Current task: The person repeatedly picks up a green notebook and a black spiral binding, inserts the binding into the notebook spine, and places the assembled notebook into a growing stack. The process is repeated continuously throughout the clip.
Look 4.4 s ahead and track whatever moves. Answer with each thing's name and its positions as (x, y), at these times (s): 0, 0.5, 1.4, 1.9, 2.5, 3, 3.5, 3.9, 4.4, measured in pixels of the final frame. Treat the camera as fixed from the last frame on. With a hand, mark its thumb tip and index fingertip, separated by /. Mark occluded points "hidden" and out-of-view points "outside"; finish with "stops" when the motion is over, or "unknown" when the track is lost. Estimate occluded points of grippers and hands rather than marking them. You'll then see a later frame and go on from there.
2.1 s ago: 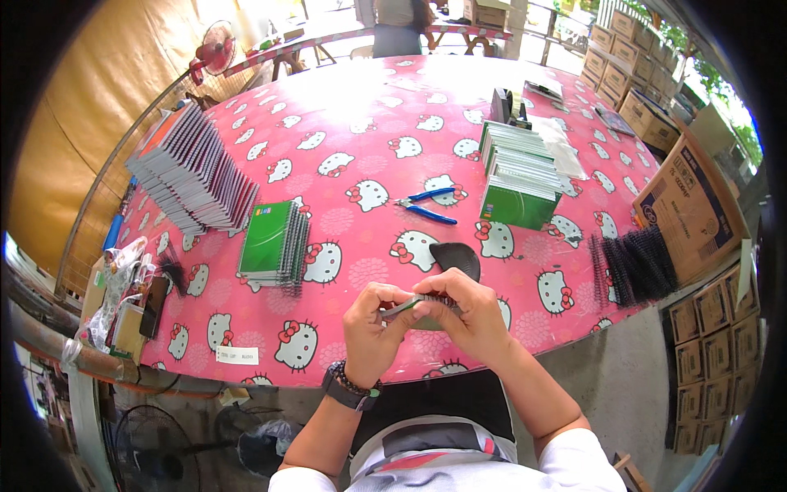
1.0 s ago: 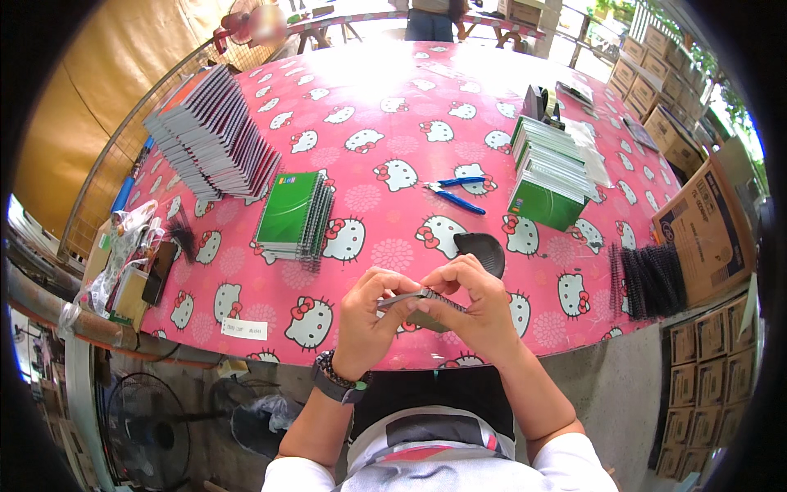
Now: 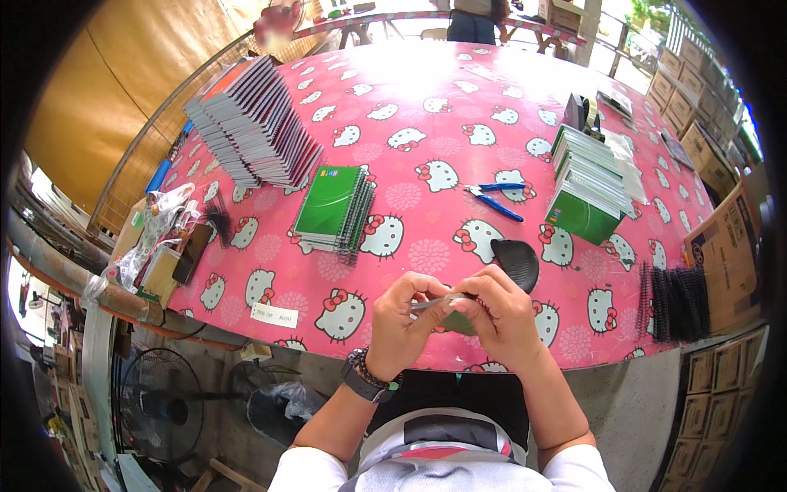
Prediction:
black curved rubber pad: (518, 261) (507, 261) (471, 259) (471, 259) (471, 259) (471, 259) (471, 259) (471, 259) (457, 267)
green notebook: (453, 314) (318, 203) (327, 199) stops
green notebook: (582, 218) (582, 218) (582, 211) (504, 320) (481, 309) (454, 302) (453, 302) (447, 304) (445, 307)
black spiral binding coil: hidden hidden hidden hidden (643, 276) (598, 290) (511, 311) (515, 325) (514, 339)
left hand: (453, 301)/(443, 291) (290, 215)/(278, 206) (389, 261)/(373, 240) (471, 323)/(494, 301) (465, 319)/(481, 310) (461, 309)/(472, 298) (462, 312)/(472, 301) (483, 324)/(479, 311) (479, 337)/(481, 312)
right hand: (449, 307)/(460, 291) (495, 283)/(508, 240) (596, 211)/(596, 205) (506, 319)/(511, 302) (645, 276)/(648, 277) (548, 301)/(542, 278) (508, 318)/(500, 305) (497, 302)/(485, 270) (462, 296)/(443, 255)

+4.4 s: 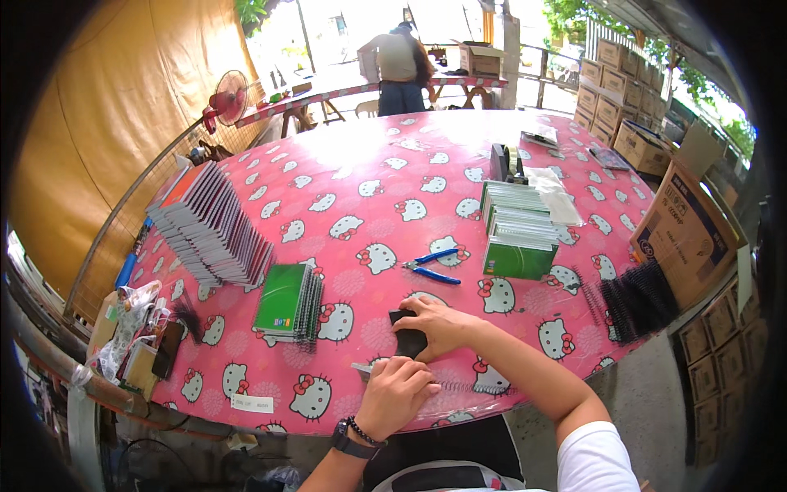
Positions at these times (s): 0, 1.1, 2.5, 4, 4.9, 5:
black curved rubber pad: (409, 336) (441, 362) (421, 330) (435, 325) stops
green notebook: (396, 374) (403, 375) (421, 372) (363, 357) (290, 289) (292, 295)
black spiral binding coil: (471, 387) (454, 390) (421, 366) (377, 354) hidden hidden
left hand: (438, 393)/(434, 372) (407, 382)/(372, 351) (408, 372)/(389, 358) (366, 357)/(352, 349) (270, 306)/(261, 300) (263, 302)/(261, 300)
right hand: (420, 360)/(394, 328) (448, 373)/(441, 363) (421, 342)/(425, 318) (369, 359)/(369, 343) (308, 248)/(315, 245) (312, 252)/(316, 252)

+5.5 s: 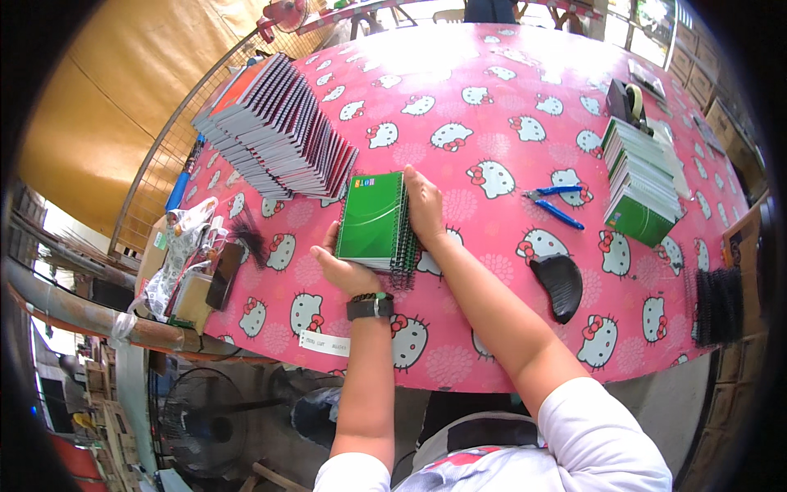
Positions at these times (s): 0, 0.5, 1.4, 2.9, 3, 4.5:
left hand: (307, 249)/(339, 221) (304, 247)/(338, 226) (311, 245)/(330, 217) (301, 249)/(344, 220) (302, 249)/(344, 221) (456, 305)/(441, 288)
right hand: (408, 165)/(405, 190) (400, 168)/(394, 185) (393, 179)/(389, 179) (412, 164)/(398, 181) (413, 164)/(399, 180) (650, 203)/(655, 196)

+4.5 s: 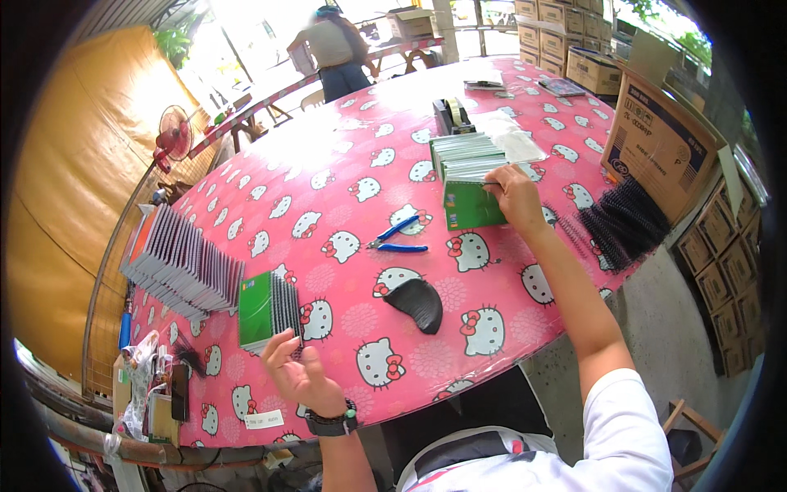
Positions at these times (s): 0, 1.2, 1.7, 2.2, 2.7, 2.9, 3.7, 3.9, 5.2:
black curved rubber pad: (418, 303) (418, 303) (418, 303) (418, 303) (418, 303) (417, 309) (460, 323) (455, 346) (397, 325)
green notebook: (473, 204) (408, 359) (400, 352) (398, 352) (393, 362) (396, 364) (397, 358) (408, 368) (414, 352)
black spiral binding coil: hidden hidden (470, 320) (467, 329) (471, 351) (474, 351) (476, 359) (464, 374) (435, 347)
left hand: (309, 349)/(293, 341) (413, 364)/(423, 352) (420, 353)/(417, 342) (419, 353)/(417, 345) (443, 365)/(432, 346) (445, 367)/(438, 349) (433, 371)/(418, 360) (429, 375)/(412, 364) (413, 356)/(387, 346)
right hand: (485, 191)/(486, 183) (545, 216)/(552, 210) (465, 329)/(453, 317) (462, 342)/(453, 334) (445, 340)/(428, 322) (427, 320)/(406, 302) (471, 331)/(453, 323) (464, 359)/(454, 340) (401, 330)/(403, 315)

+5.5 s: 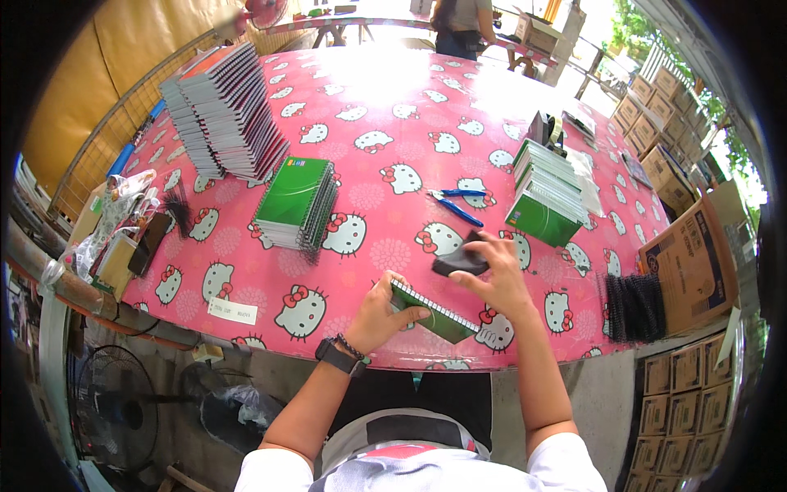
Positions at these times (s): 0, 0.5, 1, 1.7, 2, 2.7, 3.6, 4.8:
black curved rubber pad: (461, 258) (499, 250) (499, 250) (484, 258) (479, 257) (488, 259) stops
green notebook: (433, 312) (445, 302) (437, 308) (274, 173) (287, 190) stops
green notebook: (542, 221) (542, 221) (542, 221) (542, 221) (542, 221) (533, 211) (437, 309) (429, 300)
black spiral binding coil: (437, 306) (457, 292) (449, 306) hidden hidden hidden hidden hidden
left hand: (425, 311)/(405, 289) (442, 300)/(430, 287) (438, 312)/(433, 297) (246, 191)/(233, 176) (269, 206)/(251, 189) (350, 229)/(340, 203) (430, 322)/(449, 304) (435, 306)/(441, 294)
right hand: (453, 276)/(469, 252) (438, 299)/(445, 279) (429, 322)/(455, 298) (472, 275)/(488, 249) (470, 296)/(481, 271) (545, 201)/(548, 195) (502, 282)/(496, 279) (483, 309)/(477, 301)

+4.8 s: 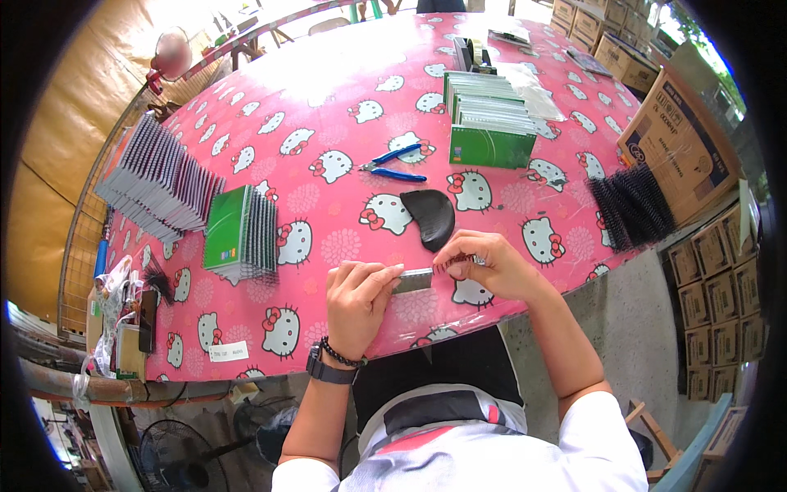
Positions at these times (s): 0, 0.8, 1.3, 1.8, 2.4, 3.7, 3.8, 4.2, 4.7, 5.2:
black curved rubber pad: (430, 215) (430, 215) (431, 218) (413, 225) (432, 275) (376, 254) (359, 271) (395, 222) stops
green notebook: (386, 279) (392, 279) (380, 292) (377, 290) (370, 294) (379, 288) (382, 289) (376, 284) (378, 294) (374, 304)
black spiral binding coil: (460, 261) (457, 271) (475, 289) (476, 296) (464, 301) (393, 278) (407, 279) (388, 269) (404, 275) (395, 279)
left hand: (398, 281)/(398, 269) (406, 288)/(402, 270) (433, 295)/(427, 274) (431, 296)/(424, 281) (403, 302)/(392, 290) (386, 287)/(358, 272) (386, 287)/(360, 272) (399, 283)/(377, 267) (387, 283)/(375, 274) (385, 291)/(372, 278)
right hand: (450, 268)/(439, 262) (446, 276)/(428, 252) (437, 256)/(426, 200) (417, 250)/(411, 205) (439, 278)/(423, 267) (385, 260)/(388, 247) (384, 269)/(370, 262) (378, 288)/(372, 255) (380, 292)/(391, 266) (380, 295)/(384, 275)

